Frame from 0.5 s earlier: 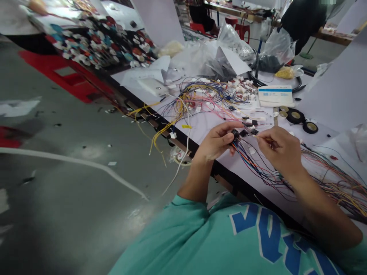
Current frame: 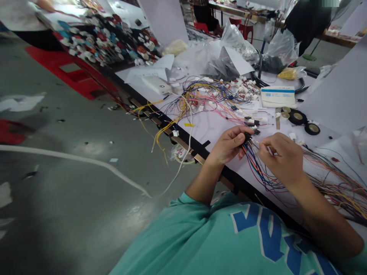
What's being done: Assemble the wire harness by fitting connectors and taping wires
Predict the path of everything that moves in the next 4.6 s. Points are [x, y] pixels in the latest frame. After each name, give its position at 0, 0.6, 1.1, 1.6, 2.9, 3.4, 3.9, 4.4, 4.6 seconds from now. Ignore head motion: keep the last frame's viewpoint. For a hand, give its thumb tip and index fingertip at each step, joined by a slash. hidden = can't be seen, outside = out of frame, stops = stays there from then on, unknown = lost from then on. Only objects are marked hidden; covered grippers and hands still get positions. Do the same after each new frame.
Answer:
multicolored wire harness with black connector: [259, 170] [262, 175] [263, 176] [284, 160] [322, 168] [271, 166] [299, 148] [323, 157] [322, 160]
left hand: [246, 135]/[252, 134] [253, 140]/[256, 138] [254, 140]/[257, 138] [282, 95]/[277, 95] [323, 16]/outside unknown
right hand: [264, 143]/[262, 153] [262, 144]/[259, 153] [260, 142]/[259, 151] [264, 123]/[258, 119] [334, 193]/[319, 178] [318, 181]/[309, 177] [347, 198]/[328, 192] [347, 207]/[346, 205] [362, 213]/[359, 212]

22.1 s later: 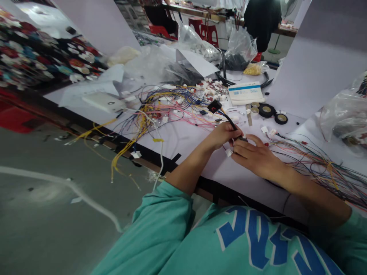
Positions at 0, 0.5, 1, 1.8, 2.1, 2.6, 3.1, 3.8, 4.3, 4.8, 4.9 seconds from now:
multicolored wire harness with black connector: [244, 138] [250, 148] [249, 143] [247, 143] [250, 147] [249, 146] [251, 145] [245, 140] [247, 145] [253, 150] [254, 151]
black tape roll: [239, 143] [245, 142] [241, 148] [254, 150] [252, 142] [240, 150] [239, 146] [244, 150] [261, 150] [242, 151] [244, 154]
left hand: [242, 135]/[240, 138] [247, 141]/[246, 140] [245, 128]/[245, 130] [247, 140]/[248, 143] [245, 142]/[248, 143] [248, 132]/[246, 135] [248, 136]/[245, 137] [249, 138]/[246, 140] [251, 145]/[250, 145] [251, 136]/[250, 140] [251, 136]/[250, 140]
right hand: [239, 155]/[231, 158] [247, 142]/[242, 143] [245, 149]/[247, 151] [250, 158]/[247, 152] [251, 141]/[247, 143] [248, 150]/[245, 152] [251, 150]/[249, 154] [260, 159]/[248, 150] [257, 154]/[254, 147] [254, 145]/[253, 151] [254, 154]/[253, 158]

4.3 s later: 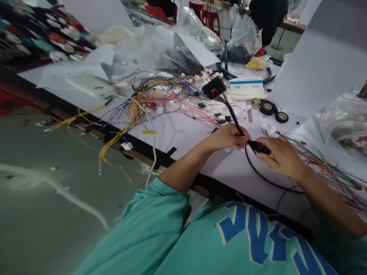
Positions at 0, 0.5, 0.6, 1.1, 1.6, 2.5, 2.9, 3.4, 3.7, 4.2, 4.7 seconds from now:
multicolored wire harness with black connector: [247, 142] [252, 147] [254, 149] [253, 145] [249, 142] [256, 148] [255, 147] [249, 143] [250, 143] [258, 148] [256, 146]
black tape roll: [261, 148] [241, 149] [243, 152] [244, 150] [246, 153] [248, 152] [246, 152] [249, 151] [263, 148] [251, 155] [253, 157]
left hand: [251, 142]/[250, 143] [252, 133]/[249, 138] [252, 134]/[250, 138] [253, 141]/[250, 141] [253, 143]/[250, 145] [255, 137]/[252, 141] [256, 144]/[252, 143] [255, 142]/[251, 146] [254, 145]/[252, 145] [257, 138]/[254, 141] [258, 147]/[254, 148]
right hand: [256, 152]/[253, 144] [254, 142]/[252, 149] [254, 152]/[251, 156] [253, 150]/[254, 155] [247, 165]/[243, 166] [256, 152]/[256, 158] [255, 151]/[258, 158] [247, 166]/[240, 167] [258, 152]/[257, 146] [258, 152]/[259, 160] [259, 153]/[254, 151]

